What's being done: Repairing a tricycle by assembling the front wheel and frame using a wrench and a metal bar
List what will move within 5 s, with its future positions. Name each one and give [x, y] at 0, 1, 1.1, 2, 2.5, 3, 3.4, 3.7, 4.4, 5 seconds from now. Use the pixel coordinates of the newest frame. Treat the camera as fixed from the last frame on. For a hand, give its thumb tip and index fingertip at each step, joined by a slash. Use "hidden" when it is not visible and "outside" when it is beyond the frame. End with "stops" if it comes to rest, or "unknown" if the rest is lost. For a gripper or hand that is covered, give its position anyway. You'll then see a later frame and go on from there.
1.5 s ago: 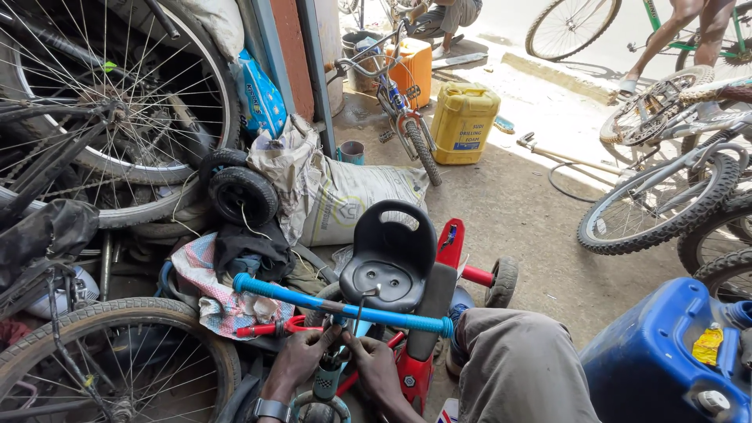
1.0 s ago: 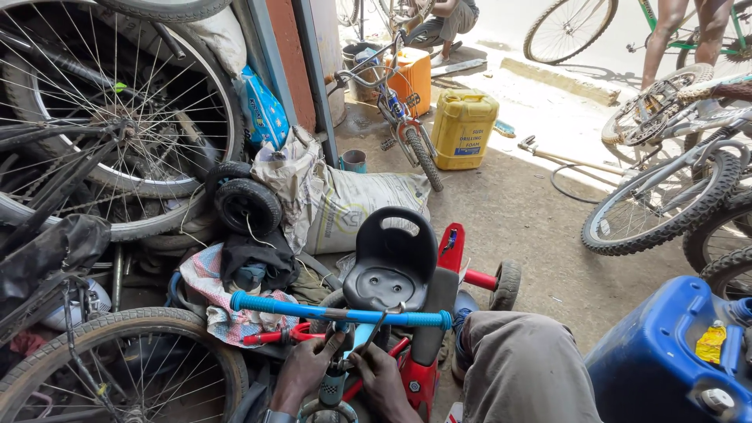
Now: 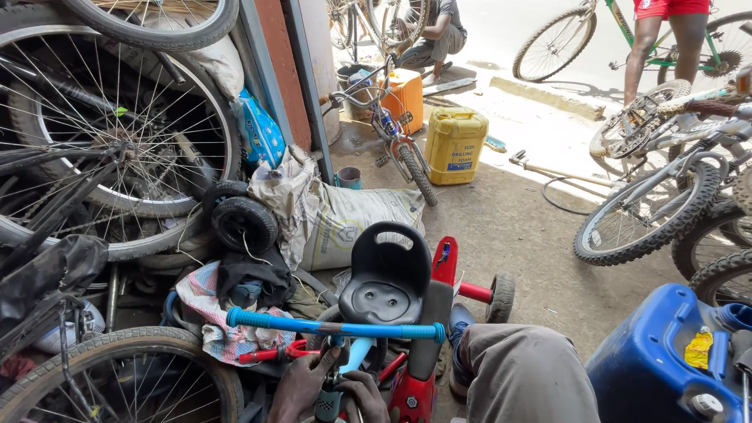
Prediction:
blue tricycle with black seat: [362, 340] [358, 340] [358, 342] [360, 340] [362, 340] [360, 340] [359, 341] [366, 332] [360, 319] [360, 328]
metal socket wrench: [350, 383] hidden hidden hidden [371, 350] [387, 357] [407, 375] [415, 373] [387, 371] [388, 376]
left hand: [335, 349]/[321, 383] [335, 349]/[323, 381] [336, 350]/[326, 380] [330, 356]/[315, 383] [337, 351]/[325, 379] [338, 351]/[323, 382] [335, 352]/[333, 366] [353, 337]/[344, 343] [323, 333]/[321, 334] [361, 351]/[351, 339]
right hand: [346, 400]/[337, 391] [345, 401]/[335, 380] [345, 398]/[334, 377] [335, 388]/[334, 366] [350, 362]/[347, 371] [358, 363]/[350, 370] [382, 377]/[371, 381] [398, 378]/[386, 377] [384, 404]/[379, 406] [384, 409]/[380, 409]

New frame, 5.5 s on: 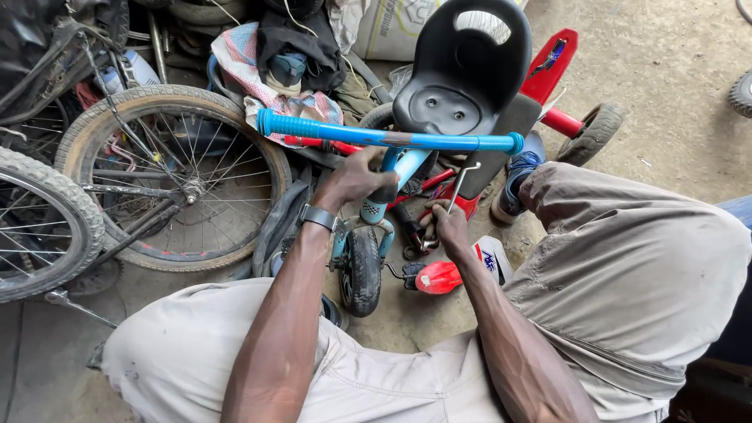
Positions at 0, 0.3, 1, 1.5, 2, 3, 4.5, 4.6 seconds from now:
blue tricycle with black seat: [405, 162] [415, 150] [425, 160] [380, 140] [237, 55] [216, 154] [219, 161] [219, 161]
metal socket wrench: [452, 200] [454, 197] [446, 200] [426, 157] [309, 85] [307, 41] [388, 280] [384, 285]
left hand: [406, 176]/[389, 158] [436, 149]/[419, 153] [425, 142]/[412, 171] [370, 120]/[346, 151] [219, 101]/[198, 78] [130, 158]/[142, 171] [416, 180]/[398, 181] [406, 182]/[390, 179]
right hand: [437, 206]/[428, 205] [438, 203]/[430, 201] [456, 172]/[452, 172] [408, 139]/[404, 142] [283, 43]/[278, 50] [302, 64]/[303, 74] [384, 277]/[385, 274] [380, 290]/[383, 289]

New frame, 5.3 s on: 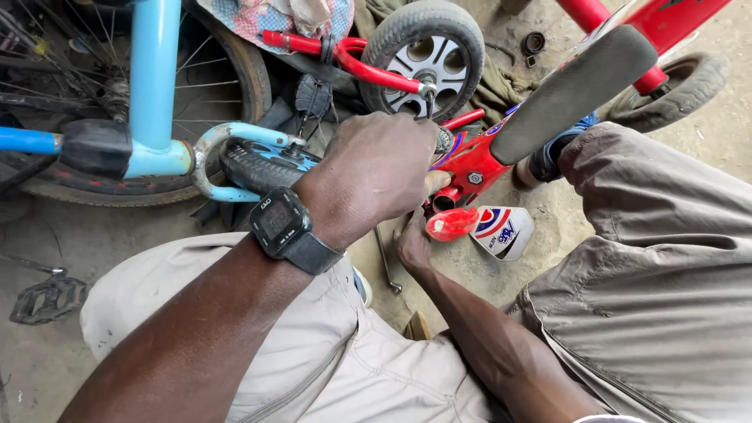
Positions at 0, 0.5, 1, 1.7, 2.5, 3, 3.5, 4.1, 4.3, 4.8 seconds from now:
red fork with front wheel: [402, 73] [402, 73] [402, 73] [402, 73] [402, 73] [402, 73] [402, 73] [402, 73] [402, 73] [384, 81]
left hand: [441, 179]/[412, 152] [436, 177]/[408, 154] [450, 164]/[431, 149] [461, 158]/[444, 140] [466, 152]/[440, 132] [449, 127]/[422, 101] [420, 80]/[387, 61] outside outside outside
right hand: [399, 228]/[419, 208] [399, 221]/[406, 221] [363, 216]/[375, 212] [414, 289]/[419, 281] [428, 222]/[433, 223] [450, 211]/[450, 217] [435, 213]/[432, 229] [381, 175]/[366, 169] [355, 118]/[358, 97] [350, 87]/[353, 66]

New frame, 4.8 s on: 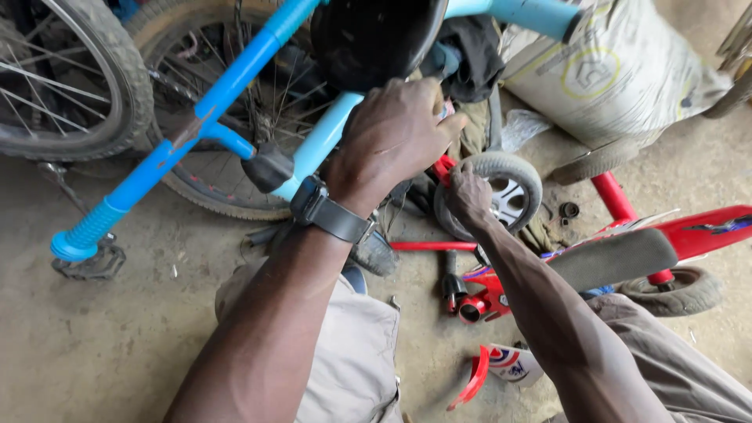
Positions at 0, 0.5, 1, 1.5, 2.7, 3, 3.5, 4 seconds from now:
red fork with front wheel: [479, 192] [527, 205] [566, 281] [560, 256] [525, 257] [520, 263] [551, 271] [523, 237]
left hand: [460, 119]/[428, 124] [512, 170]/[487, 162] [681, 263]/[692, 206] [652, 264]/[637, 234] [650, 250]/[630, 210] [635, 265]/[605, 207] [628, 270]/[572, 208] [646, 274]/[630, 238]
right hand: [451, 186]/[459, 172] [544, 218]/[565, 221] [614, 302]/[624, 308] [648, 281]/[663, 248] outside [717, 223]/[712, 187] [685, 238]/[685, 205] outside/[751, 244]

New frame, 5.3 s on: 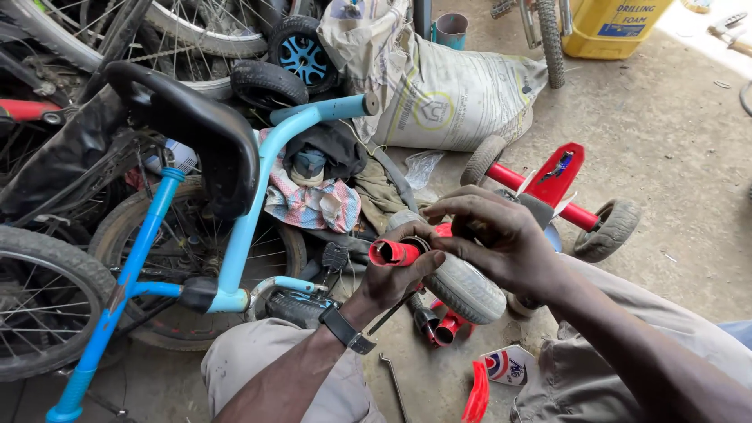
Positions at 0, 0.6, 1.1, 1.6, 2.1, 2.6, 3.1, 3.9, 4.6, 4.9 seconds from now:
red fork with front wheel: [435, 268] [413, 250] [409, 265] [461, 259] [546, 250] [618, 243] [667, 224] [624, 235] [619, 222] [640, 214]
left hand: [449, 252]/[448, 244] [398, 244]/[407, 227] [391, 215]/[407, 217] unknown
right hand: [433, 243]/[428, 211] [440, 219]/[429, 214] [465, 256]/[456, 243] [620, 293]/[610, 278] outside outside outside outside outside outside

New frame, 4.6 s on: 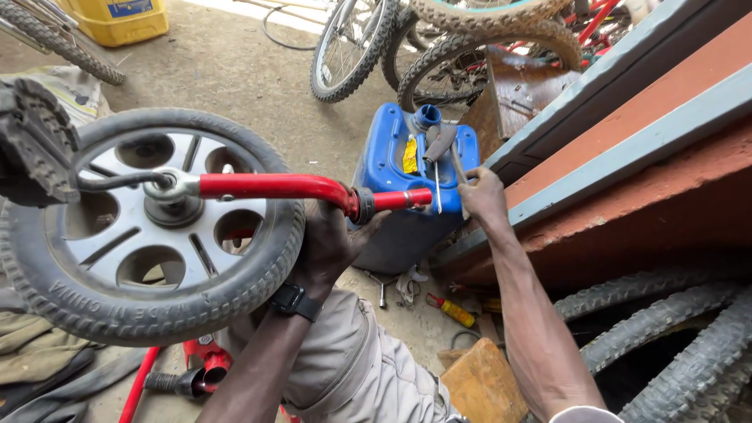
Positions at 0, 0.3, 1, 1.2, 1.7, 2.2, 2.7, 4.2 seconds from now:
red fork with front wheel: [200, 206] [190, 196] [141, 213] [16, 275] outside outside outside outside
flat-ended metal bar: [459, 174] [487, 176] [481, 210] [459, 249] [374, 227] [245, 276] [208, 298] [261, 341]
left hand: [391, 212]/[354, 202] [385, 214]/[352, 193] [347, 212]/[299, 189] [230, 203]/[168, 197] [57, 358]/[59, 359] outside [124, 362]/[97, 388] [174, 342]/[133, 369]
right hand: [462, 188]/[464, 178] [489, 194]/[490, 183] [484, 206]/[486, 185] [477, 218]/[467, 209] [402, 237]/[378, 237] [237, 281]/[236, 258] [246, 350]/[229, 313] [255, 357]/[247, 348]

